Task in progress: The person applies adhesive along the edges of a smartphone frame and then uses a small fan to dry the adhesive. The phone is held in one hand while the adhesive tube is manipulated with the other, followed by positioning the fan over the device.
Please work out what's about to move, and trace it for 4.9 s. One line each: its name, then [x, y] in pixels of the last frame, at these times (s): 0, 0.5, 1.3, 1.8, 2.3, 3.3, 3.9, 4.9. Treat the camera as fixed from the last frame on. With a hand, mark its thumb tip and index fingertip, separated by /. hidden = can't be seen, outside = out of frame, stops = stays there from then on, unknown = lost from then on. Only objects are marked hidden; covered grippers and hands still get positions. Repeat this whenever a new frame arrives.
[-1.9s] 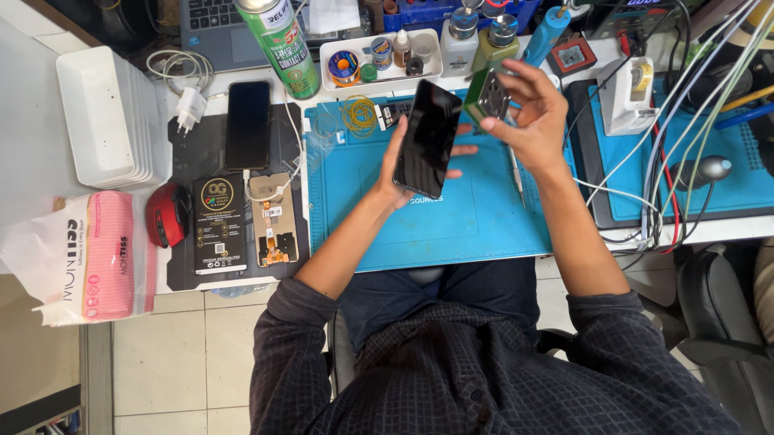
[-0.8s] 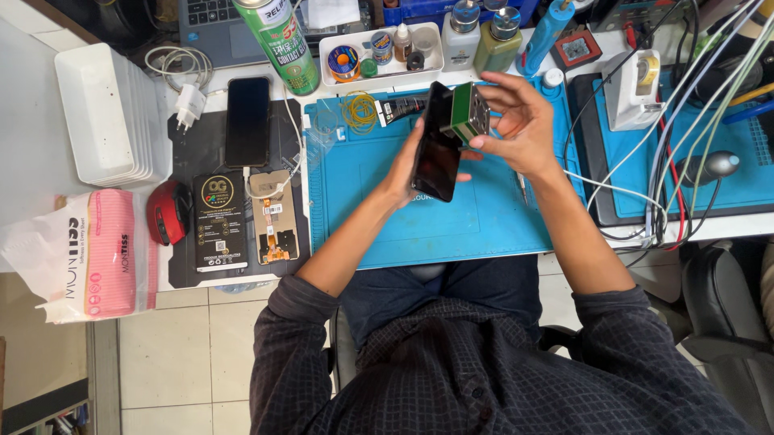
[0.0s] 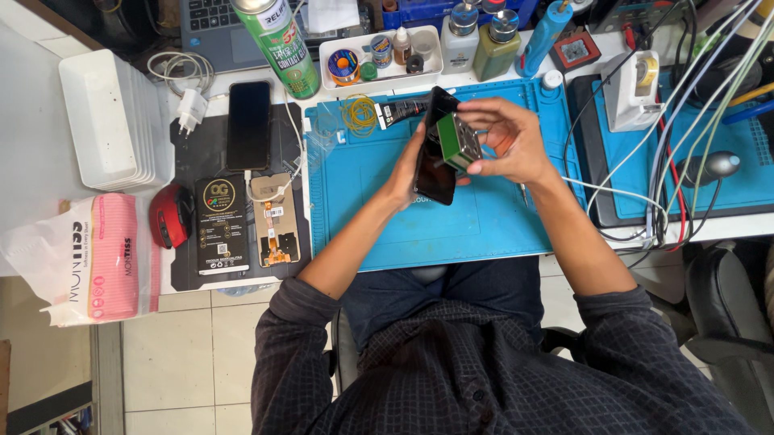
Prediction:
black smartphone: [435, 150] [442, 148] [422, 126] [449, 153] [431, 132] [446, 147] [431, 131] [439, 140]
small green and black fan: [457, 141] [500, 78] [465, 135] [504, 81] [464, 138] [500, 88] [497, 84] [484, 101]
left hand: [419, 123]/[455, 120] [420, 120]/[473, 119] [394, 111]/[436, 96] [427, 129]/[472, 117] [404, 117]/[442, 100] [425, 124]/[464, 109] [405, 110]/[449, 100] [419, 119]/[450, 101]
right hand: [470, 171]/[463, 105] [493, 97]/[518, 51] [475, 157]/[468, 98] [496, 95]/[524, 51] [473, 162]/[470, 87] [499, 104]/[524, 49] [499, 113]/[494, 61] [479, 128]/[488, 66]

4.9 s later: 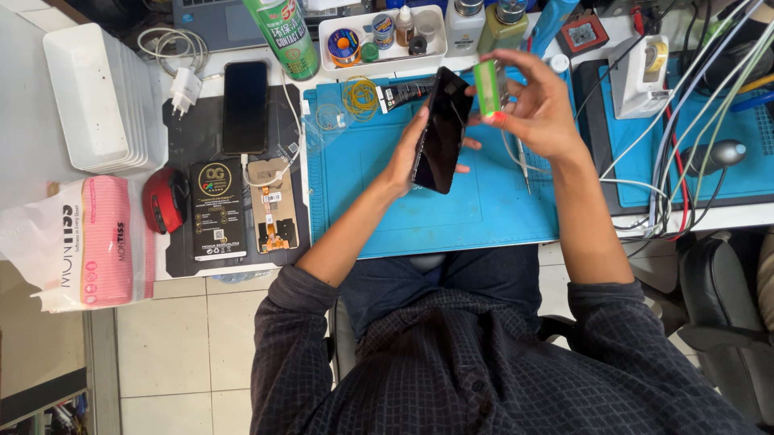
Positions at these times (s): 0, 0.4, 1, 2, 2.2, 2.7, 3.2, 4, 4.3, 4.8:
black smartphone: [443, 130] [445, 133] [438, 129] [448, 136] [447, 141] [447, 160] [438, 171] stops
small green and black fan: [490, 89] [493, 88] [471, 131] [500, 79] [482, 101] [477, 107] [460, 125] [456, 127] [458, 125] [452, 133]
left hand: [422, 108]/[454, 90] [426, 111]/[455, 91] [419, 106]/[445, 92] [428, 111]/[463, 103] [423, 107]/[462, 109] [430, 131]/[438, 130] [413, 129]/[418, 158] [274, 97]/[201, 67] [272, 97]/[193, 60] [422, 139]/[369, 86]
right hand: [484, 118]/[495, 53] [485, 118]/[498, 55] [477, 159]/[464, 101] [486, 112]/[504, 47] [481, 135]/[480, 73] [479, 139]/[472, 80] [465, 153]/[449, 103] [463, 153]/[447, 104] [464, 153]/[448, 103] [458, 158]/[444, 107]

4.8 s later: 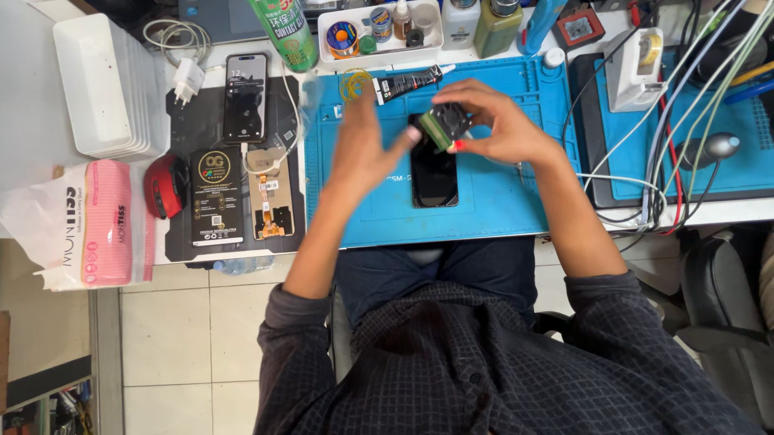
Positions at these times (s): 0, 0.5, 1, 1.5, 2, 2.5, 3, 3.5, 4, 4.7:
black smartphone: [434, 162] [434, 162] [434, 162] [434, 162] [434, 162] [439, 163] [444, 142] [427, 133] [434, 127] [428, 139]
small green and black fan: [444, 126] [439, 135] [434, 132] [440, 119] [450, 109] [457, 101] [489, 78] stops
left hand: [415, 134]/[363, 82] [428, 148]/[391, 105] [420, 141]/[397, 107] [421, 132]/[402, 110] [434, 128]/[397, 100] [465, 167]/[403, 98] [456, 134]/[457, 126] [428, 111]/[431, 106] [396, 104]/[439, 98] [395, 108]/[449, 114]
right hand: [450, 151]/[435, 101] [450, 160]/[427, 115] [443, 158]/[424, 111] [441, 147]/[432, 95] [450, 137]/[445, 85] [454, 133]/[453, 71] [479, 113]/[497, 43] stops

